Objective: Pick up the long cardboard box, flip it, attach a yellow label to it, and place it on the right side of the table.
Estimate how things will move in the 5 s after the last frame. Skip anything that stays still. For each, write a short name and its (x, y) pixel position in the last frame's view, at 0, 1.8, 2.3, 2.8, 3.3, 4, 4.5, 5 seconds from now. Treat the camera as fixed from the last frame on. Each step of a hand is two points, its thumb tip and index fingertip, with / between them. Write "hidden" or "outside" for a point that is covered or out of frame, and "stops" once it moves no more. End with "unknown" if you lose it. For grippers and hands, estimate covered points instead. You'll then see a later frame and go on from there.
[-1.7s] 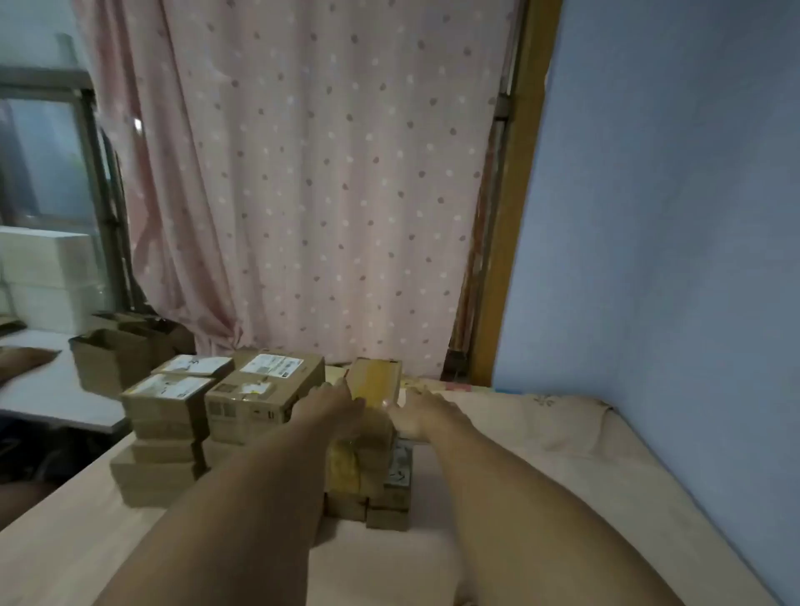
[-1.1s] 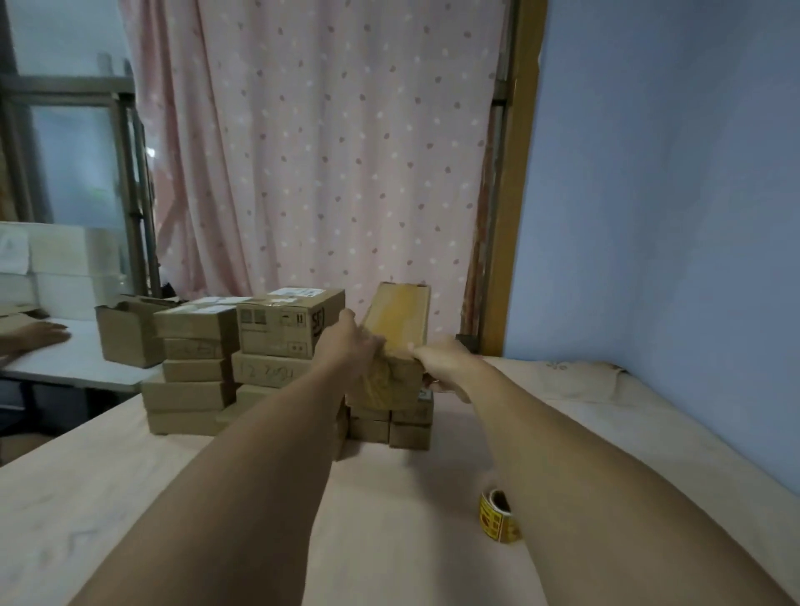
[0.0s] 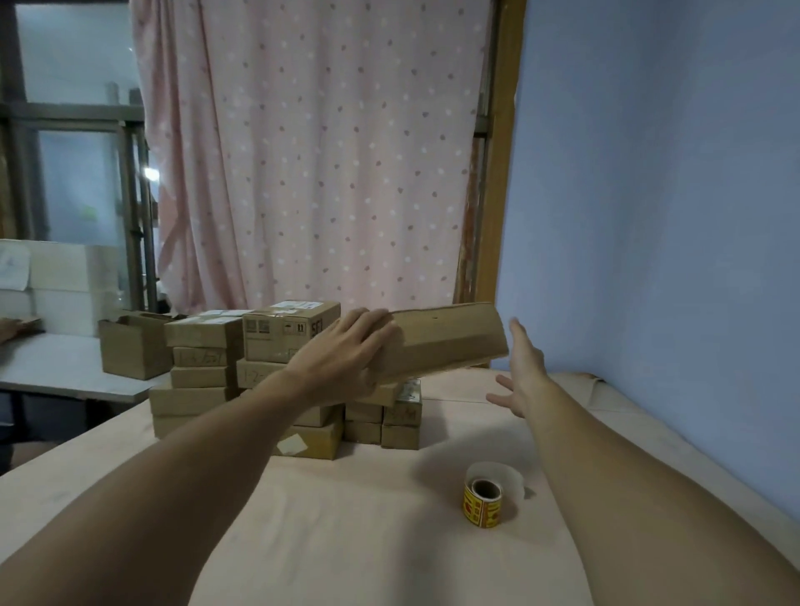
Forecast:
long cardboard box with yellow tape: (435, 341) (385, 527) (403, 527) stops
roll of yellow labels: (482, 501) (482, 501) (482, 501) (475, 489) (463, 404) (429, 397) (427, 394) (414, 398)
yellow fragile label: hidden hidden hidden hidden hidden hidden (441, 377) (424, 375)
left hand: (377, 385)/(390, 324) (367, 510)/(352, 523) (390, 477)/(379, 489) (398, 424)/(402, 425) (440, 393)/(445, 409) (427, 385)/(426, 393) (432, 409)/(433, 393) (413, 396)/(417, 391)
right hand: (513, 321)/(517, 348) (450, 417)/(459, 450) (460, 453)/(451, 462) (490, 492)/(479, 484) (471, 410)/(475, 404) (440, 416)/(437, 401) (437, 384)/(436, 386) (424, 396)/(442, 375)

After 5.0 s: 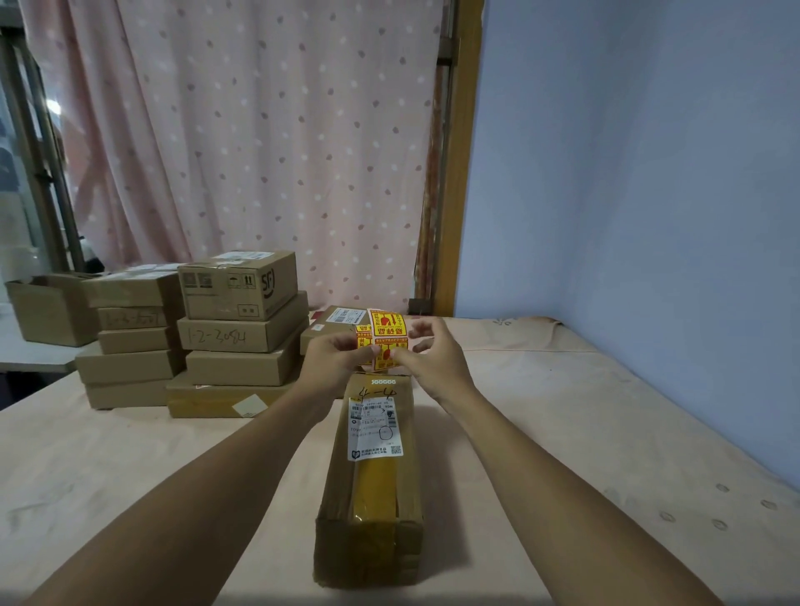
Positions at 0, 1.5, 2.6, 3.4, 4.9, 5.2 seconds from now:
long cardboard box with yellow tape: (371, 482) (371, 482) (371, 482) (371, 482) (421, 466) (528, 451)
roll of yellow labels: (379, 350) (272, 424) (273, 449) stops
yellow fragile label: (389, 325) (357, 354) (387, 405) (394, 423) (688, 361) (688, 361)
left hand: (378, 348)/(382, 342) (273, 413)/(265, 412) (364, 388)/(367, 387) (387, 426)/(384, 411) (408, 441)/(396, 443) (530, 450)/(516, 435)
right hand: (390, 347)/(408, 324) (366, 350)/(362, 349) (390, 385)/(386, 385) (389, 415)/(387, 414) (448, 442)/(447, 436) (547, 435)/(558, 425)

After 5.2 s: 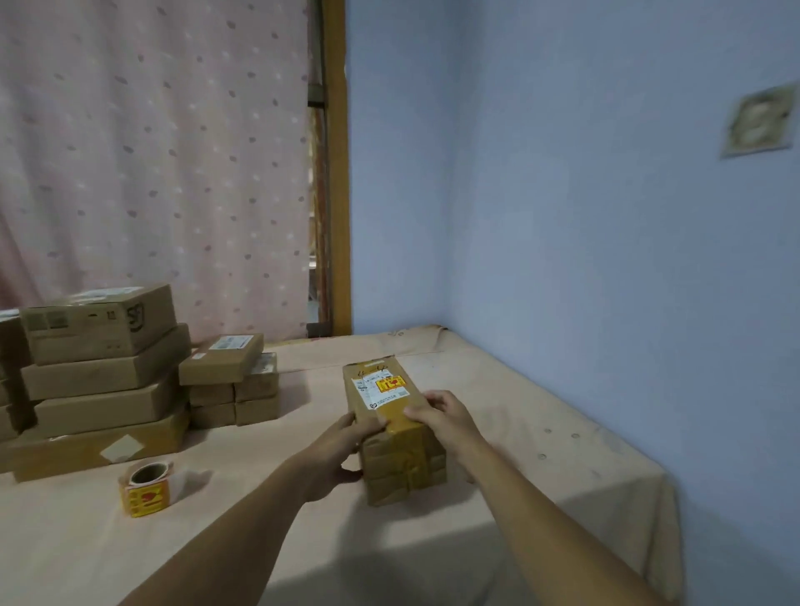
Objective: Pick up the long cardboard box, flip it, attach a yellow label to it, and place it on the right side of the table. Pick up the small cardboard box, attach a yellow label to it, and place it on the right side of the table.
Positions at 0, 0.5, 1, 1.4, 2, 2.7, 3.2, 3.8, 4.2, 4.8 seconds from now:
long cardboard box with yellow tape: (392, 425) (503, 418) (511, 386) (510, 367) (518, 365) stops
left hand: (388, 420)/(383, 414) (521, 417)/(506, 418) (526, 383)/(504, 384) (521, 359)/(501, 364) (528, 356)/(511, 364) (518, 361)/(507, 359) (438, 342)/(425, 336) (236, 351)/(225, 340) (215, 366)/(201, 359) (215, 352)/(191, 358)
right hand: (401, 407)/(416, 399) (539, 407)/(541, 399) (530, 385)/(554, 379) (524, 368)/(558, 358) (533, 366)/(558, 362) (546, 365)/(568, 357) (467, 344)/(478, 337) (272, 345)/(287, 332) (230, 365)/(251, 350) (217, 358)/(239, 346)

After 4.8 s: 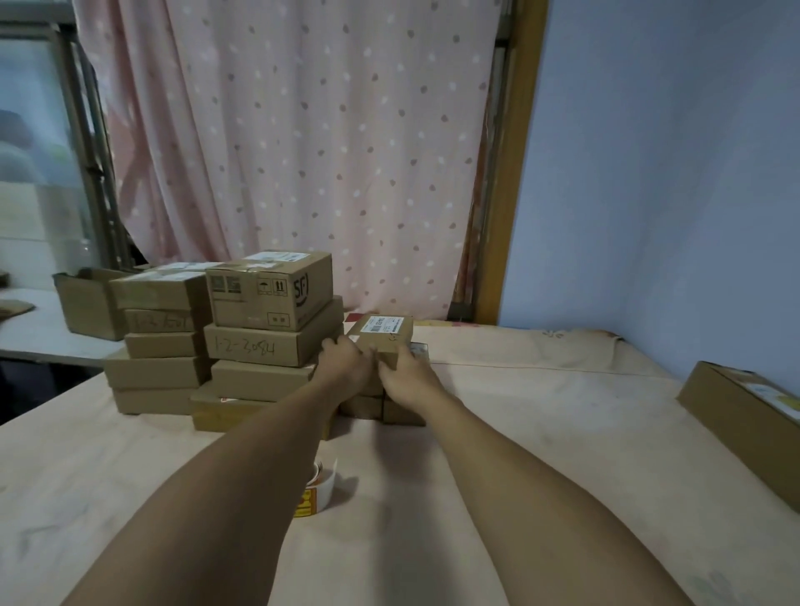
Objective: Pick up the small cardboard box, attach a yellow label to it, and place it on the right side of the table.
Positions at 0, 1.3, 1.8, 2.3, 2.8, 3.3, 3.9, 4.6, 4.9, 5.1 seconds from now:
roll of yellow labels: (311, 492) (311, 492) (311, 492) (311, 492) (311, 492) (311, 492) (298, 494) (313, 458) (315, 458) (329, 457)
flat small cardboard box: (380, 339) (472, 427) (448, 435) (448, 498) (454, 511) stops
left hand: (369, 343)/(343, 342) (403, 385)/(393, 394) (401, 425)/(378, 426) (403, 487)/(379, 484) (369, 474)/(373, 482) (280, 482)/(286, 469) (283, 489)/(307, 460) (311, 465)/(304, 446) (335, 444)/(320, 455) (343, 455)/(341, 455)
right hand: (373, 353)/(394, 339) (560, 430)/(541, 434) (512, 446)/(506, 458) (510, 501)/(507, 504) (504, 481)/(507, 486) (396, 465)/(394, 459) (304, 479)/(317, 474) (337, 438)/(343, 422) (326, 464)/(333, 436) (342, 457)/(349, 433)

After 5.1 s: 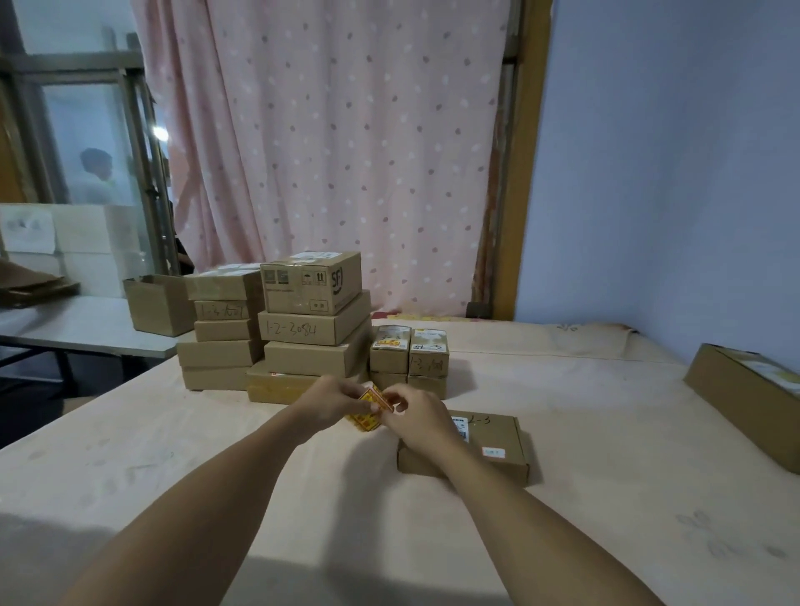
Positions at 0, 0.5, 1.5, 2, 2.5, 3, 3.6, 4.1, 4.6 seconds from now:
roll of yellow labels: (365, 410) (389, 407) (341, 447) (342, 456) (339, 447) stops
flat small cardboard box: (472, 447) (472, 447) (472, 447) (472, 447) (472, 447) (472, 447) (472, 447) (475, 446) (591, 429)
yellow fragile label: hidden (400, 403) (422, 411) (452, 416) (495, 432) (494, 437) (495, 439) outside outside
left hand: (377, 406)/(374, 407) (397, 407)/(393, 398) (339, 443)/(341, 444) (363, 446)/(362, 421) (460, 424)/(462, 421) (480, 437)/(481, 431) (485, 430)/(476, 424) (426, 428)/(417, 421) (508, 392)/(500, 391)
right hand: (375, 408)/(380, 392) (400, 397)/(404, 394) (439, 409)/(431, 405) (461, 408)/(467, 402) (505, 432)/(502, 418) (503, 435)/(493, 424) (516, 439)/(514, 432) (525, 434)/(525, 439) (639, 442)/(636, 448)

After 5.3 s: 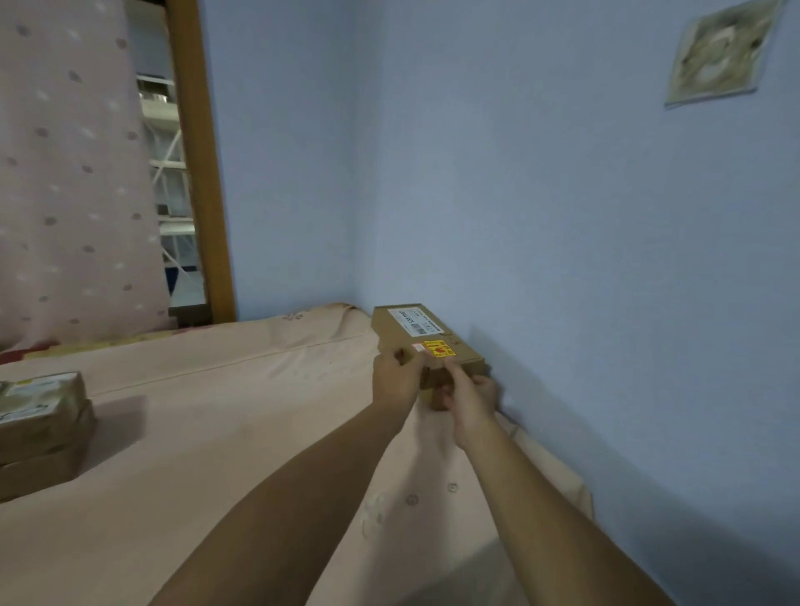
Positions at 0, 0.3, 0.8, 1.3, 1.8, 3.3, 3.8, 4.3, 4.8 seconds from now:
flat small cardboard box: (425, 342) (440, 336) (437, 333) (439, 332) (438, 323) stops
small narrow taped cardboard box: (40, 410) (40, 410) (40, 410) (40, 410) (40, 410) (38, 406) (55, 407) (102, 428) (90, 484)
left hand: (427, 358)/(423, 358) (433, 345)/(430, 342) (435, 332)/(427, 339) (426, 338)/(419, 343) (369, 348)/(356, 345) outside outside (55, 453)/(36, 450) (31, 518)/(20, 516)
right hand: (442, 360)/(451, 369) (456, 348)/(459, 356) (457, 336)/(476, 341) (461, 340)/(469, 345) (421, 341)/(413, 343) (18, 429)/(62, 414) (29, 414)/(76, 405) (104, 441)/(117, 439) (83, 500)/(103, 492)

